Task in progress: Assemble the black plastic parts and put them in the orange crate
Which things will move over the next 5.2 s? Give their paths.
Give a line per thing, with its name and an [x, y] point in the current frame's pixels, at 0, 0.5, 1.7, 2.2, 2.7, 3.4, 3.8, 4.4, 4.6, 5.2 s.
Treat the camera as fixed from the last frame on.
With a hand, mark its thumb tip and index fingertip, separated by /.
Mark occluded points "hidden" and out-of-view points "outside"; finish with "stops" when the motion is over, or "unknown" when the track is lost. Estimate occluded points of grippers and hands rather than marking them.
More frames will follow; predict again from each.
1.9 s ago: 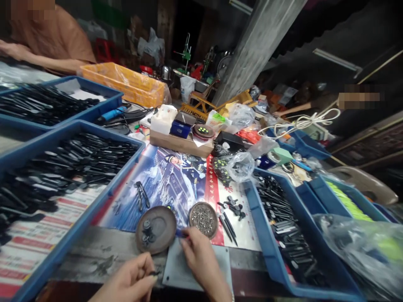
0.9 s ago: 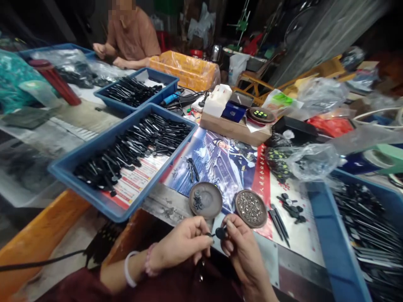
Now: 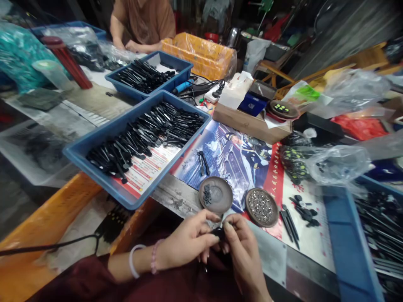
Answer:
black plastic compass legs: [214, 232] [215, 232] [214, 218] [215, 219] [215, 222] [217, 226] [218, 228] [222, 229] [221, 230] [217, 225]
black plastic compass head: [220, 231] [219, 231] [220, 215] [221, 216] [223, 219] [228, 222] [229, 223] [227, 228] [226, 229] [222, 224]
left hand: [220, 237]/[219, 226] [222, 237]/[222, 219] [221, 221]/[218, 220] [222, 222]/[218, 221] [218, 227]/[222, 223] [219, 232]/[225, 229] [218, 235]/[226, 232] [227, 230]/[225, 234] [227, 231]/[223, 234] [218, 232]/[221, 213]
right hand: [226, 222]/[224, 227] [226, 223]/[220, 228] [263, 208]/[261, 206] [268, 208]/[267, 214] [224, 226]/[226, 237] [227, 229]/[227, 241] [225, 230]/[228, 220] [230, 223]/[226, 226] [228, 223]/[224, 228] [227, 215]/[225, 223]

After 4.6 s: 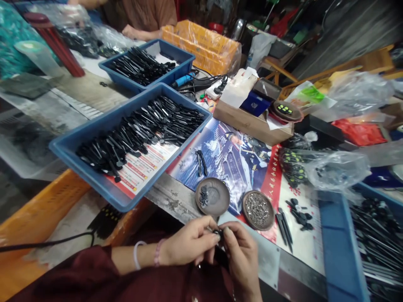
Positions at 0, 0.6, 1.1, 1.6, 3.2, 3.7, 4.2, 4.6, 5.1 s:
black plastic compass legs: [217, 234] [213, 229] [205, 220] [203, 217] [206, 215] [207, 218] [209, 221] [211, 225] [214, 227]
black plastic compass head: [222, 233] [218, 228] [213, 217] [209, 215] [212, 212] [213, 214] [214, 216] [218, 219] [221, 221]
left hand: [223, 236]/[219, 239] [214, 237]/[218, 216] [207, 224]/[208, 222] [207, 220]/[203, 217] [212, 219]/[208, 214] unknown
right hand: [225, 227]/[220, 232] [224, 220]/[221, 227] [238, 199]/[233, 195] [226, 187]/[218, 179] [230, 232]/[228, 225] unknown

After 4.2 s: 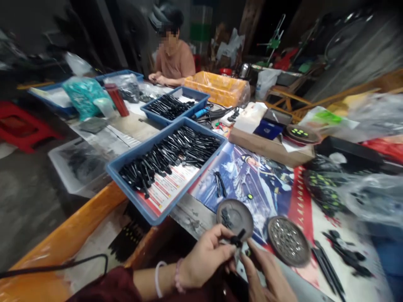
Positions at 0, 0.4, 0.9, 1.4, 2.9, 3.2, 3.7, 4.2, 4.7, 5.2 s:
black plastic compass legs: [234, 242] [237, 246] [240, 247] [237, 243] [243, 241] [243, 242] [242, 244] [242, 248] [245, 245] [240, 239]
black plastic compass head: [239, 237] [243, 240] [246, 242] [244, 238] [248, 236] [248, 238] [248, 240] [252, 243] [253, 241] [246, 235]
left hand: [239, 245]/[235, 240] [238, 249]/[238, 243] [241, 250]/[246, 248] [237, 248]/[239, 242] [238, 242]/[247, 238] [237, 246]/[247, 241] [235, 246]/[247, 240] [240, 255]/[249, 247] [239, 254]/[249, 246] [235, 248]/[245, 243]
right hand: [244, 254]/[245, 241] [240, 250]/[241, 240] [245, 250]/[245, 240] [241, 248]/[241, 238] [245, 243]/[243, 234] [243, 249]/[244, 236] [244, 251]/[244, 243] [252, 252]/[243, 254] [251, 249]/[245, 250] [245, 242]/[236, 244]

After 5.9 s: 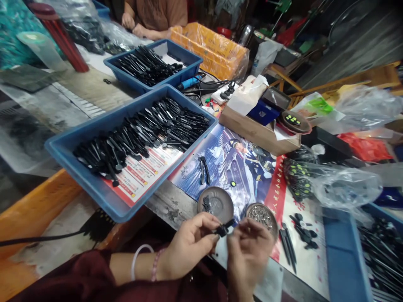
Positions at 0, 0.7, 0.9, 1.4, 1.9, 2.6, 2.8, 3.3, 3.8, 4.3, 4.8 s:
black plastic compass legs: [219, 231] [215, 225] [216, 229] [216, 228] [217, 230] [214, 230] [212, 231] [216, 243] [216, 244] [204, 233] [207, 235]
black plastic compass head: [225, 226] [222, 221] [222, 224] [225, 223] [223, 228] [222, 224] [222, 225] [226, 239] [222, 238] [211, 207] [213, 216]
neon green round cap: hidden hidden hidden hidden hidden hidden hidden hidden hidden [209, 216] [211, 226]
left hand: [221, 237]/[219, 232] [213, 231]/[216, 227] [214, 235]/[215, 230] [213, 235]/[217, 229] [212, 237]/[218, 230] [212, 236]/[213, 233] [212, 237]/[214, 235] [213, 246]/[219, 243] [215, 244]/[215, 238] [210, 224]/[208, 216] [207, 242]/[199, 252]
right hand: [237, 220]/[249, 216] [215, 224]/[209, 229] [241, 217]/[235, 223] [219, 227]/[212, 234] [232, 219]/[238, 217] [218, 230]/[223, 226] [218, 227]/[209, 246] [219, 238]/[213, 249] [227, 232]/[213, 261] [196, 245]/[199, 260] [195, 254]/[201, 272]

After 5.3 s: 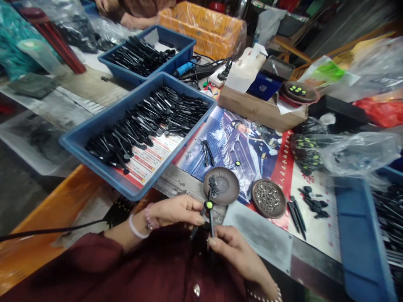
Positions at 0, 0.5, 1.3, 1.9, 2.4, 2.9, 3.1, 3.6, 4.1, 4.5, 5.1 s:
black plastic compass legs: [207, 218] [211, 209] [206, 205] [203, 201] [201, 210] [200, 213] [203, 206] [201, 203] [203, 199] [203, 200] [200, 205]
black plastic compass head: [210, 196] [213, 189] [216, 197] [208, 183] [201, 189] [201, 190] [206, 185] [209, 190] [212, 191] [213, 192] [209, 191]
neon green round cap: [209, 205] [213, 198] [210, 193] [207, 190] [201, 197] [201, 200] [206, 194] hidden hidden hidden [208, 198]
left hand: [206, 223]/[209, 225] [214, 215]/[219, 209] [207, 209]/[218, 207] [206, 204]/[210, 203] [200, 217]/[200, 223] [193, 236]/[206, 209] [204, 219]/[208, 209] [199, 210]/[206, 209] [199, 208]/[202, 212] [199, 207]/[204, 208] [200, 210]/[198, 218]
right hand: [208, 238]/[216, 251] [206, 220]/[209, 233] [211, 201]/[210, 218] [198, 216]/[194, 219] [201, 229]/[209, 246] [202, 235]/[202, 246] [198, 225]/[194, 233] [206, 196]/[212, 213] [203, 197]/[209, 210] stops

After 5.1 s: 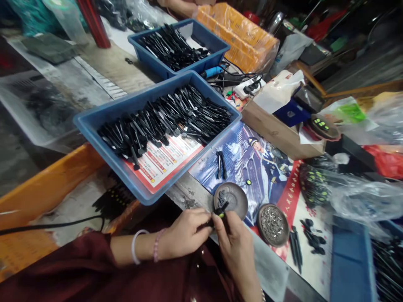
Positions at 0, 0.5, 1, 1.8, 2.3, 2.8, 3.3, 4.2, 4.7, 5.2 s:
black plastic compass legs: [211, 221] [214, 225] [218, 224] [215, 234] [218, 230] [219, 231] [221, 220] [217, 236] [220, 223] [233, 240]
black plastic compass head: [223, 207] [223, 206] [226, 203] [220, 208] [226, 209] [226, 209] [229, 201] [225, 211] [232, 221] [241, 242]
neon green round cap: [221, 215] [220, 214] [223, 212] [221, 218] [223, 218] [225, 219] [227, 209] [223, 221] hidden hidden
left hand: [211, 226]/[208, 234] [216, 232]/[216, 238] [224, 232]/[221, 239] [217, 264]/[228, 230] [216, 244]/[219, 245] [203, 241]/[226, 228] [223, 232]/[222, 235] [210, 262]/[221, 241] [219, 231]/[221, 233] [223, 243]/[234, 240]
right hand: [217, 216]/[221, 228] [209, 245]/[206, 256] [215, 243]/[208, 254] [212, 254]/[206, 263] [213, 253]/[210, 264] [222, 257]/[207, 257] [212, 237]/[204, 243] [209, 259]/[200, 266] [232, 230]/[228, 227] [251, 240]/[246, 241]

